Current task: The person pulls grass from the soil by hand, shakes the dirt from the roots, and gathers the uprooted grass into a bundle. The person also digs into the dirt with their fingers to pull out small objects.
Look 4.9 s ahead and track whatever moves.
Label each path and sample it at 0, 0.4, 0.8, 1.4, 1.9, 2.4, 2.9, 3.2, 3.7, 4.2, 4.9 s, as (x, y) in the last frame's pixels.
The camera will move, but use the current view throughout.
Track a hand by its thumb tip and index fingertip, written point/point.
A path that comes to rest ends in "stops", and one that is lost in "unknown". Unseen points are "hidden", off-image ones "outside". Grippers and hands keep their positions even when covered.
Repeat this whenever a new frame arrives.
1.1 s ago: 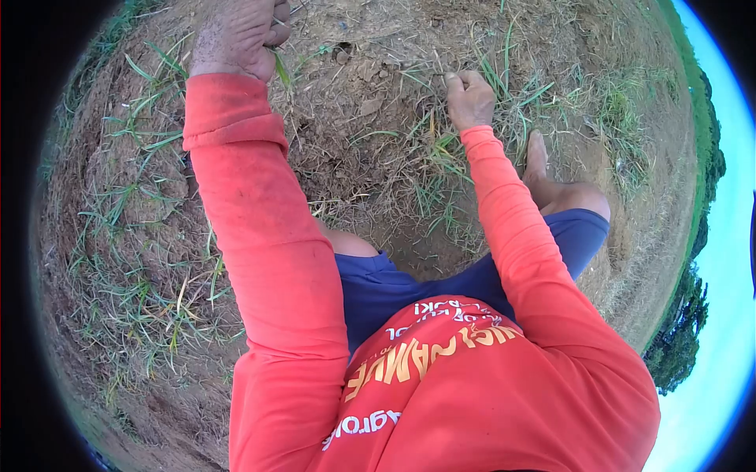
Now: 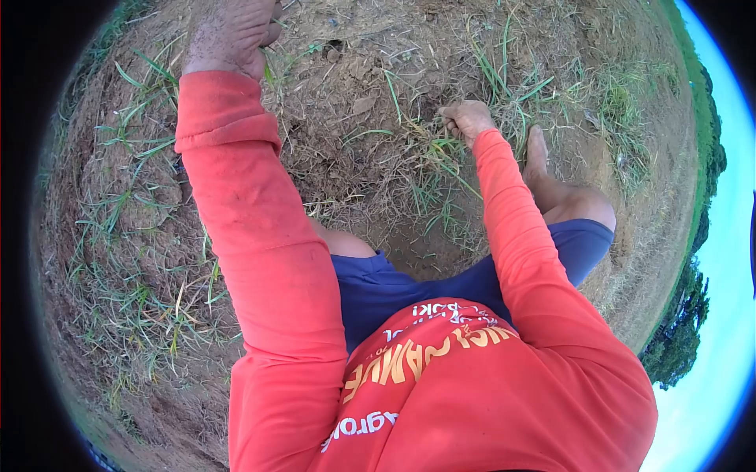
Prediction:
bundle of uprooted grass: (270, 71) (278, 61) (308, 47) (356, 29) (388, 20) (359, 65) (254, 62) (306, 70) (299, 109) (301, 67) (292, 94)
small grass sprig: (441, 116) (449, 93) hidden hidden hidden hidden hidden hidden hidden hidden hidden
left hand: outside outside outside outside outside outside (219, 36)/(231, 51) (281, 45)/(292, 71) (266, 85)/(280, 109) (261, 47)/(287, 52) (265, 86)/(282, 98)
right hand: (440, 110)/(442, 113) (438, 91)/(438, 85) (385, 62)/(393, 54) (429, 33)/(434, 32) outside (332, 13)/outside outside outside outside (289, 14)/(290, 18) outside

